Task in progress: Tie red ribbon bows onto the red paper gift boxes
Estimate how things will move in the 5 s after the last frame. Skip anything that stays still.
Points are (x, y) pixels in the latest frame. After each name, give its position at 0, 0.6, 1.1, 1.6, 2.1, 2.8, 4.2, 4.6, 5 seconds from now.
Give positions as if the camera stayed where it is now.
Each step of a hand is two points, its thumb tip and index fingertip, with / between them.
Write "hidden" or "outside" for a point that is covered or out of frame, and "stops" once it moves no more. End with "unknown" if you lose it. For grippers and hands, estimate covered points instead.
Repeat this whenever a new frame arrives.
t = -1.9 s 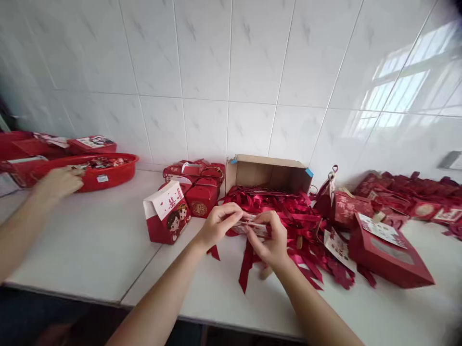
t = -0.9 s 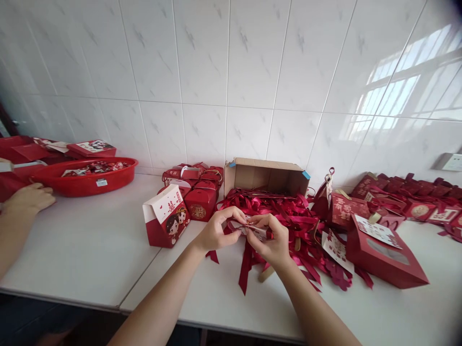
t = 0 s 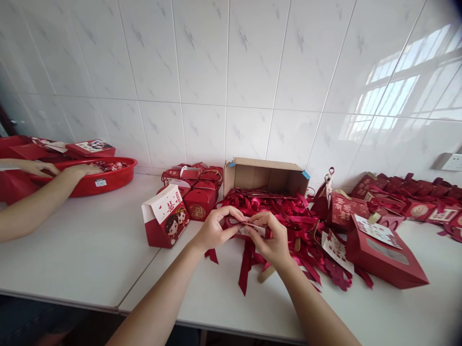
left hand: (243, 226)/(243, 223) (243, 229)/(243, 225) (244, 229)/(243, 225) (244, 230)/(243, 225) (243, 229)/(243, 225) (243, 222)/(249, 224) (245, 231)/(248, 229) (241, 230)/(246, 229) (242, 226)/(250, 214)
right hand: (249, 228)/(255, 230) (248, 230)/(254, 233) (248, 231)/(254, 234) (248, 231)/(253, 234) (248, 231)/(254, 234) (249, 230)/(254, 233) (249, 230)/(246, 227) (249, 228)/(246, 225) (250, 225)/(249, 222)

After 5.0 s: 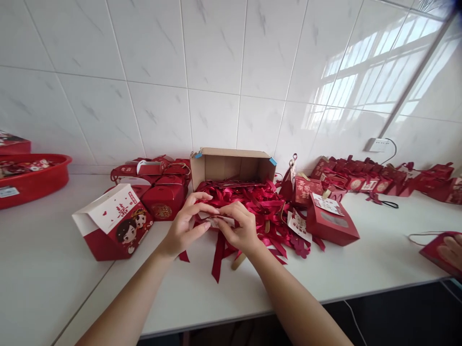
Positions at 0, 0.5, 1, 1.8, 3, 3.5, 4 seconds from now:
red gift box with white printed flap: (218, 222) (225, 204) (267, 176) (281, 186) (291, 185) stops
left hand: (209, 222)/(217, 208) (218, 221)/(216, 214) (214, 214)/(210, 206) (213, 219)/(211, 208) (213, 221)/(212, 210) (117, 212)/(45, 197) unknown
right hand: (217, 220)/(216, 217) (224, 228)/(236, 208) (256, 190)/(270, 188) (278, 195)/(286, 193) (282, 198)/(287, 188) (247, 206)/(239, 201) (242, 208)/(234, 207)

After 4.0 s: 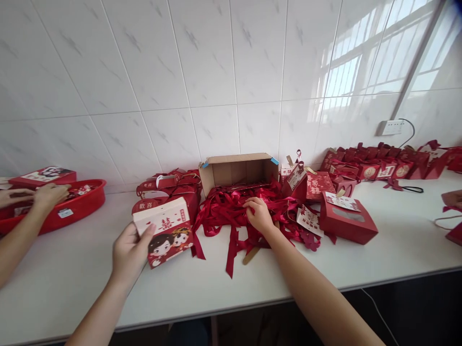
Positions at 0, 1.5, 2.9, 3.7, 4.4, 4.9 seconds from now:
right hand: (250, 208)/(242, 208) (315, 246)/(310, 234) (230, 225)/(232, 221) (230, 232)/(233, 229) (229, 234)/(229, 233) (227, 241)/(225, 243)

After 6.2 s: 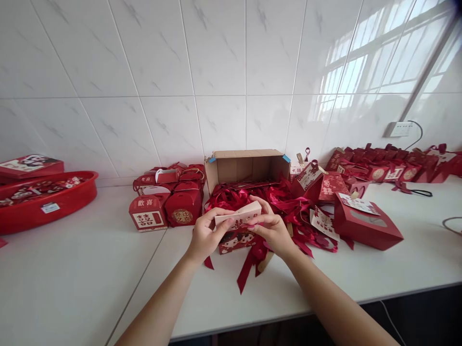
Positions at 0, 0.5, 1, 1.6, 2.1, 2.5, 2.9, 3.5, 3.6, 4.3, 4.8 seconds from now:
red gift box with cartoon couple and white top: (237, 229) (240, 232) (241, 235) (243, 234) (247, 232) (253, 226) (249, 228) stops
red satin ribbon with gold tag: (253, 233) (248, 228) (246, 227) (245, 227) (245, 226) (240, 215) (226, 216) (239, 233) stops
left hand: (232, 219)/(232, 215) (235, 221)/(234, 220) (237, 223)/(238, 222) (238, 224)/(241, 222) (243, 229)/(234, 216) (229, 216)/(227, 218) (216, 210)/(209, 205) (239, 232)/(248, 226) (239, 230)/(247, 227) (239, 227)/(243, 222) (241, 227)/(247, 224)
right hand: (248, 226)/(249, 224) (247, 228)/(245, 226) (246, 227)/(245, 225) (249, 225)/(248, 226) (250, 222)/(259, 220) (258, 214)/(268, 215) (252, 226)/(261, 224) (248, 234)/(258, 230) stops

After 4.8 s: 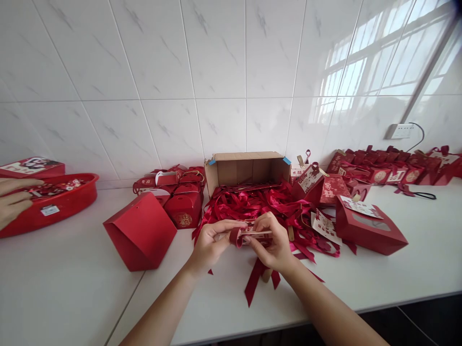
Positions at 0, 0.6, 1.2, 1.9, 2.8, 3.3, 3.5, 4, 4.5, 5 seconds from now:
red gift box with cartoon couple and white top: (250, 234) (251, 233) (250, 234) (250, 234) (248, 234) (247, 233) (246, 233) (246, 226) (424, 206) outside
red satin ribbon with gold tag: (235, 236) (236, 240) (238, 244) (238, 245) (237, 245) (238, 246) (237, 246) (239, 229) (427, 170) outside
left hand: (241, 231)/(247, 228) (240, 235)/(247, 235) (239, 230)/(243, 240) (240, 234)/(241, 237) (236, 234)/(234, 242) (237, 234)/(229, 247) (237, 231)/(231, 247) (229, 225)/(224, 201) (236, 226)/(226, 204) (236, 228)/(231, 206)
right hand: (248, 238)/(258, 235) (247, 239)/(257, 235) (246, 239)/(254, 238) (247, 240)/(255, 241) (247, 240)/(255, 241) (247, 243)/(254, 241) (247, 242)/(249, 242) (247, 225)/(252, 214) (377, 205)/(395, 204) (423, 216)/(438, 224)

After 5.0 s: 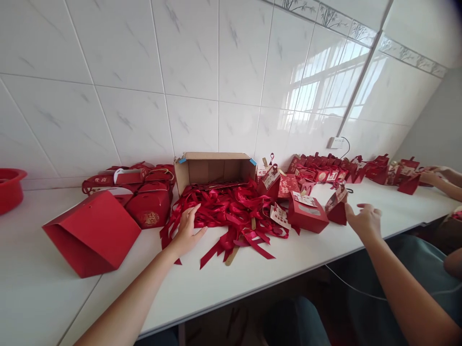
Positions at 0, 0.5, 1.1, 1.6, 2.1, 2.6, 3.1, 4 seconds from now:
red gift box with white printed flap: (270, 183) (270, 183) (270, 183) (270, 183) (270, 183) (269, 180) (311, 197) (313, 176)
red gift box with clear window: (308, 212) (324, 201) (317, 185) (319, 184) (319, 184) (319, 184) hidden hidden
red gift box with gold floral print: (289, 186) (289, 186) (289, 186) (296, 182) (329, 189) (325, 182) stops
right hand: (339, 206)/(347, 210) (328, 209)/(331, 222) (305, 195)/(306, 200) (300, 196)/(302, 203) (316, 198)/(320, 201) (274, 181)/(274, 184) (325, 197)/(322, 197) (277, 182)/(276, 180)

